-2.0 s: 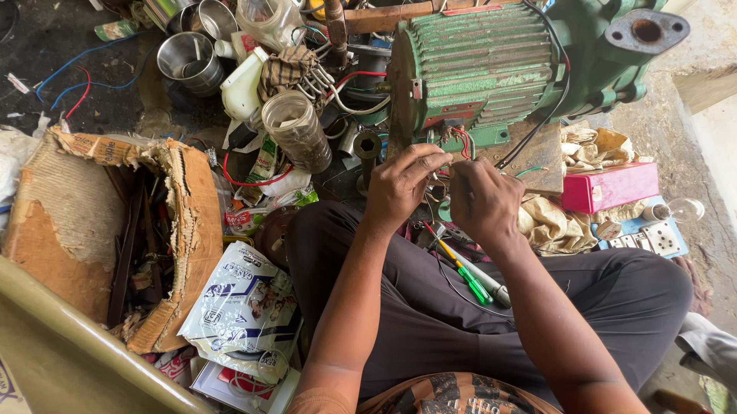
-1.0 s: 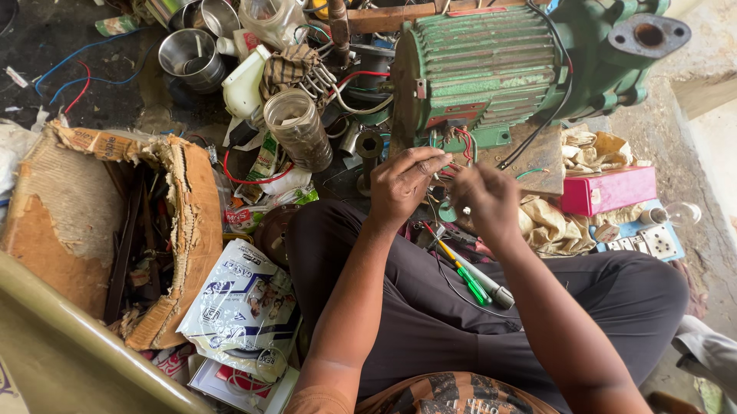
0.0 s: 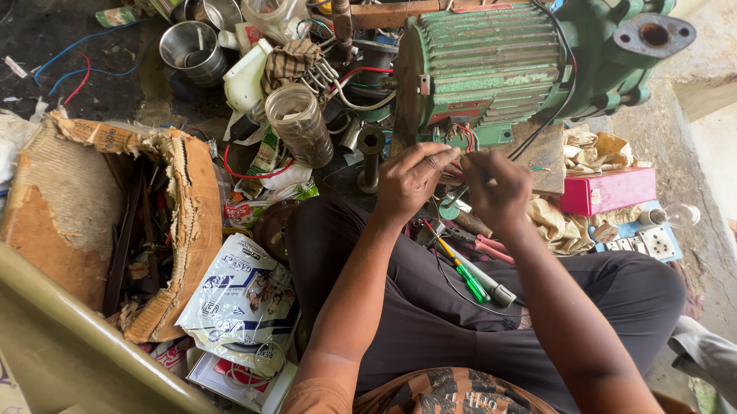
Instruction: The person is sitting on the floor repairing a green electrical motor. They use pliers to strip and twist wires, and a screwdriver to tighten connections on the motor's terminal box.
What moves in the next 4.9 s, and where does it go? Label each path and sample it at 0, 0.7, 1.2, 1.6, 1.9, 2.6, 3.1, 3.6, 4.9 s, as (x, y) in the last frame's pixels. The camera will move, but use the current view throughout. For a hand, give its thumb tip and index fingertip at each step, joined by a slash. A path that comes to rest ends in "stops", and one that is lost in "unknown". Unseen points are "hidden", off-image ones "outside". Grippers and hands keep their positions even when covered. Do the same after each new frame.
left hand: (439, 160)/(456, 148) (435, 160)/(454, 147) (424, 146)/(421, 138) (426, 143)/(423, 135) (452, 156)/(450, 143) (443, 146)/(437, 130) (436, 154)/(438, 146) (443, 175)/(450, 165) (453, 177)/(451, 170)
right hand: (467, 161)/(469, 164) (469, 162)/(468, 155) (453, 178)/(475, 171) (437, 190)/(445, 174) (463, 167)/(480, 144) (474, 140)/(479, 149) (439, 188)/(451, 171) (462, 197)/(465, 181) (464, 196)/(459, 185)

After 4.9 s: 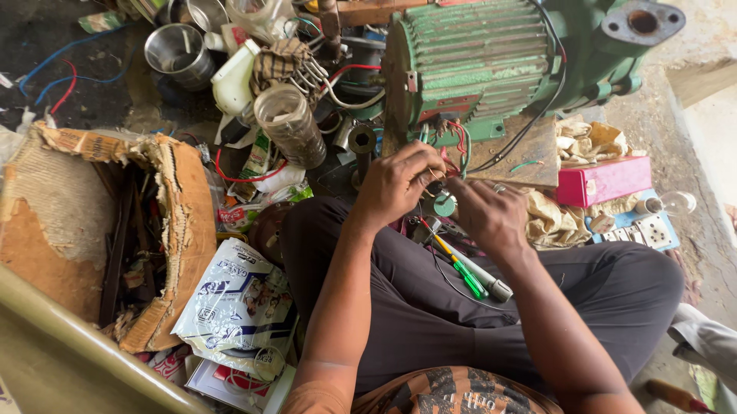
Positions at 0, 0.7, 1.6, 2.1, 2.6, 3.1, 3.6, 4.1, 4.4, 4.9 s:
left hand: (444, 172)/(442, 165) (441, 170)/(444, 159) (437, 151)/(430, 144) (417, 153)/(420, 157) (433, 175)/(415, 178) (441, 164)/(450, 155) (444, 155)/(443, 145) (450, 152)/(456, 142) (453, 155)/(455, 149) (450, 161)/(458, 153)
right hand: (457, 190)/(451, 180) (464, 179)/(459, 178) (484, 185)/(490, 173) (440, 202)/(435, 168) (443, 221)/(451, 182) (469, 197)/(494, 182) (465, 157)/(466, 151) (469, 161)/(472, 157) (469, 178)/(468, 162) (476, 172)/(479, 164)

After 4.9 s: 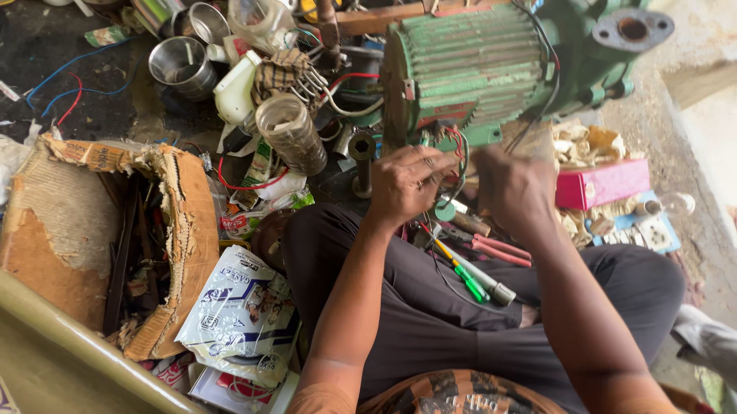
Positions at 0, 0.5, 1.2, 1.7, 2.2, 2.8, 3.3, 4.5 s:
left hand: (447, 168)/(455, 159) (448, 172)/(455, 164) (449, 164)/(450, 157) (449, 170)/(447, 164) (441, 177)/(457, 170) (439, 177)/(456, 169) (449, 173)/(443, 145) (426, 147)/(434, 137)
right hand: (473, 177)/(476, 170) (476, 175)/(470, 170) (489, 186)/(486, 183) (478, 191)/(475, 185) (474, 183)/(473, 182) (495, 171)/(477, 176) (463, 175)/(465, 163) (453, 157)/(456, 151)

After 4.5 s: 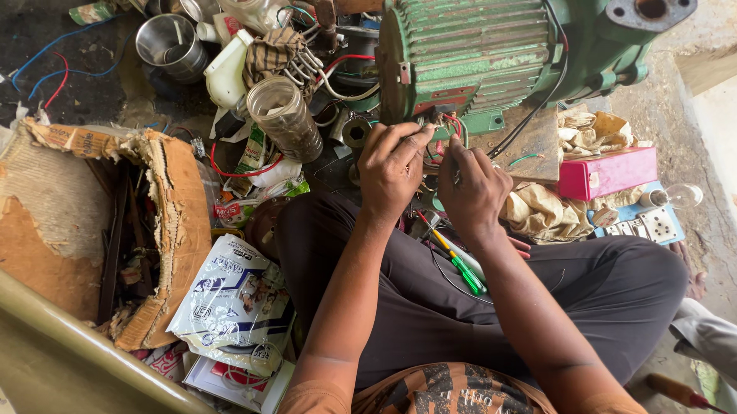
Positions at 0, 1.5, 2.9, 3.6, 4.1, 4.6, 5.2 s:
left hand: (421, 137)/(429, 126) (431, 138)/(436, 126) (437, 138)/(441, 127) (444, 133)/(431, 133) (440, 138)/(435, 134) (443, 132)/(433, 136) (443, 131)/(433, 135)
right hand: (450, 147)/(453, 141) (440, 148)/(444, 138) (442, 148)/(443, 154) (444, 150)/(449, 156) (454, 142)/(460, 142) (468, 133)/(474, 139) (463, 143)/(469, 144)

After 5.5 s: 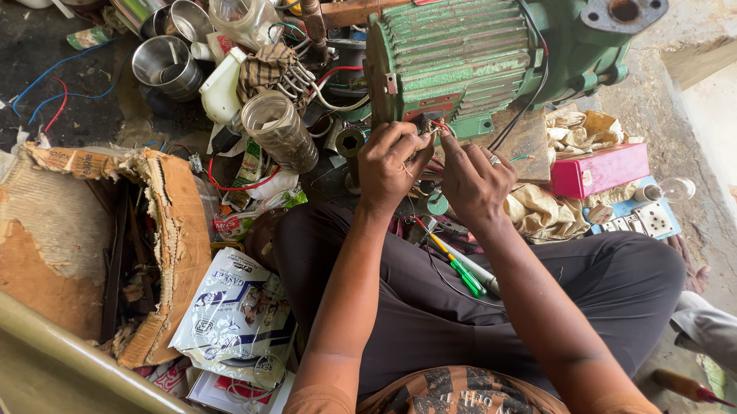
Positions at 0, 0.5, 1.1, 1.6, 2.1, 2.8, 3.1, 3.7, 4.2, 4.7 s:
right hand: (452, 149)/(443, 131) (447, 143)/(443, 129) (434, 147)/(442, 137) (428, 148)/(437, 137) (430, 150)/(435, 141) (448, 139)/(451, 137) (443, 146)/(443, 143) (456, 138)/(455, 135) (442, 148)/(441, 144) (448, 140)/(447, 141)

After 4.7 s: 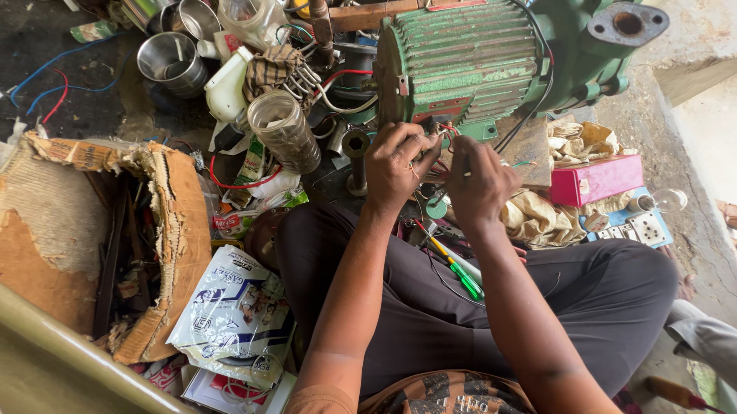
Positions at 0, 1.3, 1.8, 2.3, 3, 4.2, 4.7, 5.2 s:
bunch of red, green and white motor wires: (444, 144) (439, 141) (451, 147) (443, 151) (433, 157) (433, 157) (433, 157) (435, 142)
red-handled wire cutters: hidden hidden hidden hidden hidden (283, 259) (473, 221) (455, 192)
left hand: (438, 139)/(429, 143) (456, 152)/(450, 139) (460, 150)/(454, 144) (460, 150)/(465, 142) (100, 178)/(89, 159) (261, 266)/(270, 269) (460, 183)/(459, 163) (450, 138)/(445, 133)
right hand: (458, 140)/(456, 141) (456, 280)/(466, 251) (478, 259)/(486, 239) (472, 249)/(464, 229) (453, 247)/(453, 232) (431, 297)/(446, 239) (474, 263)/(461, 235) (466, 212)/(438, 211)

